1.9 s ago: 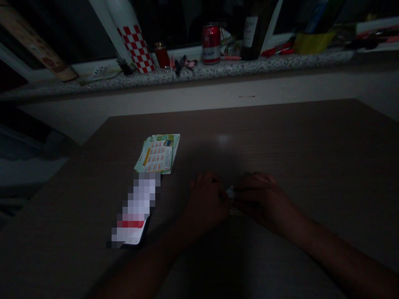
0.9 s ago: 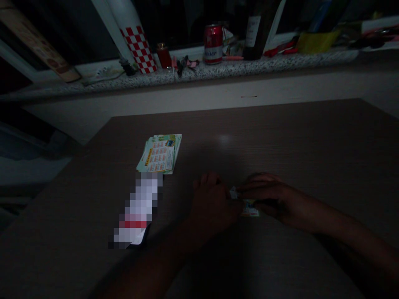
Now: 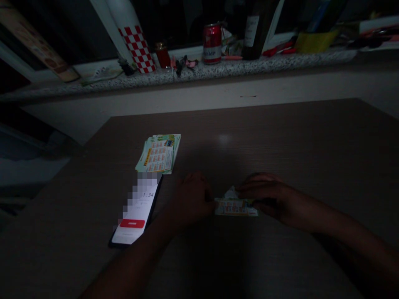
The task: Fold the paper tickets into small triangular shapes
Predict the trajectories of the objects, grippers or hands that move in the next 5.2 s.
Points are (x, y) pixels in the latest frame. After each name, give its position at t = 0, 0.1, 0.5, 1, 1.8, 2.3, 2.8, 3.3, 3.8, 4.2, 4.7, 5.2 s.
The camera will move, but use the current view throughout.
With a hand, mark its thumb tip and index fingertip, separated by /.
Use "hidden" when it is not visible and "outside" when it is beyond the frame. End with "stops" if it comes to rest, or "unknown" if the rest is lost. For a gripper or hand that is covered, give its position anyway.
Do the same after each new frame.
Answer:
folded printed paper ticket: (234, 203) (234, 203) (234, 201) (235, 199) (251, 184) (251, 184) (253, 185) (251, 185) (249, 190) (249, 188) (243, 187) (236, 192)
left hand: (214, 203)/(211, 202) (212, 203)/(211, 202) (214, 200)/(218, 201) (217, 199)/(221, 200) (234, 189)/(232, 185) (234, 188)/(235, 189) (238, 191)/(241, 194) (236, 190)/(228, 209) (239, 196)/(224, 215) (243, 198)/(236, 200) (235, 189)/(231, 204) (240, 192)/(240, 204)
right hand: (254, 204)/(237, 196) (254, 205)/(237, 196) (258, 206)/(233, 184) (244, 200)/(235, 185) (253, 187)/(254, 176) (254, 187)/(255, 178) (251, 190)/(254, 178) (252, 190)/(257, 176) (251, 194)/(254, 178) (252, 192)/(254, 176) (254, 186)/(258, 173) (249, 192)/(251, 183)

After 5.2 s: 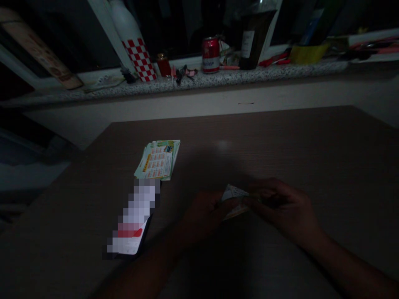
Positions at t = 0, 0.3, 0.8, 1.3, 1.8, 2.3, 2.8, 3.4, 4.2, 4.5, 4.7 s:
folded printed paper ticket: (234, 200) (235, 201) (235, 204) (236, 205) (234, 202) (236, 205) (238, 207) (238, 206) (239, 208) (241, 211) (240, 202)
left hand: (238, 201)/(238, 212) (235, 199)/(234, 210) (238, 203)/(238, 216) (239, 204)/(241, 216) (238, 201)/(239, 215) (239, 204)/(239, 217) (243, 207)/(244, 218) (242, 204)/(245, 216) (239, 211)/(237, 192) (230, 218)/(232, 199) (224, 208)/(226, 196)
right hand: (247, 200)/(249, 191) (250, 196)/(245, 188) (249, 200)/(245, 210) (251, 201)/(251, 214) (249, 197)/(251, 198) (250, 198)/(253, 213) (251, 200)/(270, 225) (258, 192)/(249, 193) (251, 200)/(241, 197) (249, 198)/(237, 191) (251, 194)/(243, 185)

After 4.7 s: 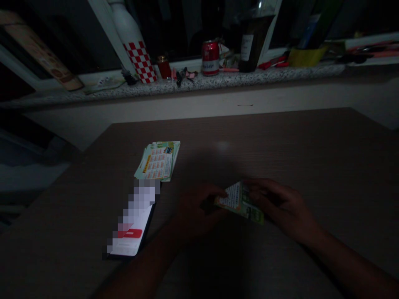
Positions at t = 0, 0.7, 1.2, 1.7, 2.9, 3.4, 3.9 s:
folded printed paper ticket: (240, 203) (238, 192) (240, 199) (240, 197) (239, 184) (238, 186) (240, 191)
left hand: (224, 209)/(226, 197) (223, 205)/(223, 197) (215, 202)/(229, 203) (222, 207)/(229, 202) (227, 191)/(221, 199) (234, 197)/(213, 187) (241, 203)/(223, 187)
right hand: (251, 195)/(243, 186) (255, 205)/(250, 192) (263, 204)/(256, 201) (262, 208)/(260, 202) (253, 192)/(261, 198) (253, 191)/(275, 202) (240, 205)/(258, 197)

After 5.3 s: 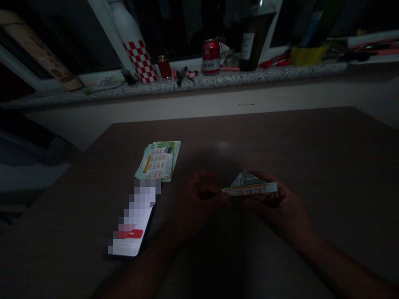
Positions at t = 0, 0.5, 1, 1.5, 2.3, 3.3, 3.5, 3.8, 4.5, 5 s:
folded printed paper ticket: (247, 184) (258, 189) (248, 183) (247, 183) (233, 199) (232, 189) (233, 189) (224, 195) (222, 193) (220, 192)
left hand: (230, 196)/(218, 180) (240, 202)/(224, 197) (233, 197)/(215, 191) (233, 199)/(220, 187) (241, 204)/(241, 206) (239, 210)/(211, 164) (239, 206)/(216, 170) (244, 207)/(235, 206) (240, 204)/(234, 214) (238, 203)/(234, 213)
right hand: (244, 201)/(249, 176) (240, 204)/(250, 200) (265, 188)/(280, 182) (269, 183)/(284, 180) (249, 197)/(249, 199) (251, 199)/(250, 196) (252, 199)/(252, 190) (245, 208)/(243, 193) (245, 202)/(242, 191) (243, 203)/(239, 201)

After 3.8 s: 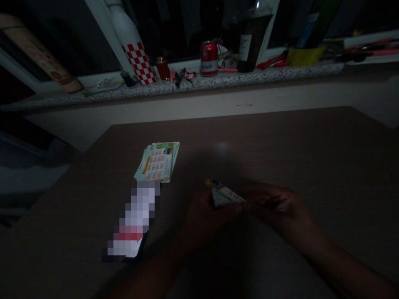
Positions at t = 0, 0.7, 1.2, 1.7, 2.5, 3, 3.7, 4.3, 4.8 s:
folded printed paper ticket: (223, 195) (221, 194) (219, 193) (222, 195) (225, 197) (228, 200) (243, 213) (238, 220) (236, 229)
left hand: (242, 207)/(234, 206) (238, 204)/(233, 214) (236, 203)/(233, 213) (238, 206)/(234, 216) (239, 208)/(236, 219) (243, 213)/(238, 222) (244, 218)/(241, 213) (236, 205)/(236, 208) (240, 207)/(237, 213)
right hand: (243, 208)/(241, 194) (243, 202)/(240, 191) (241, 203)/(237, 201) (238, 210)/(241, 213) (243, 213)/(241, 220) (250, 218)/(246, 224) (243, 208)/(244, 213) (239, 204)/(239, 202) (242, 210)/(240, 205)

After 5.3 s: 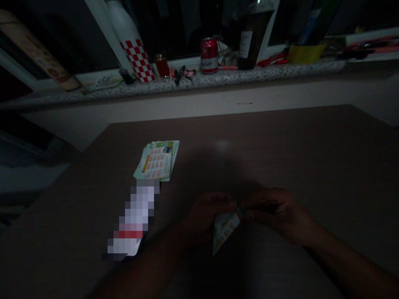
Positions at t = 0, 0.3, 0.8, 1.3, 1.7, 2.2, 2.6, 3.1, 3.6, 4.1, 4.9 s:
folded printed paper ticket: (225, 228) (222, 226) (225, 230) (227, 216) (232, 220) (233, 222) (231, 220) (227, 207) (233, 194) (228, 191) (233, 182)
left hand: (240, 205)/(236, 209) (241, 206)/(234, 212) (240, 214)/(240, 218) (243, 217)/(243, 218) (244, 219)/(244, 219) (244, 220)/(243, 218) (243, 216)/(243, 219) (233, 206)/(234, 209) (222, 186)/(226, 191) (221, 182)/(223, 186) (226, 191)/(223, 184)
right hand: (243, 216)/(241, 212) (244, 222)/(242, 222) (247, 218)/(246, 219) (251, 216)/(249, 219) (250, 217)/(250, 220) (250, 218)/(249, 222) (253, 213)/(246, 215) (248, 205)/(244, 203) (255, 189)/(252, 191) (248, 200)/(244, 192) (252, 189)/(249, 187)

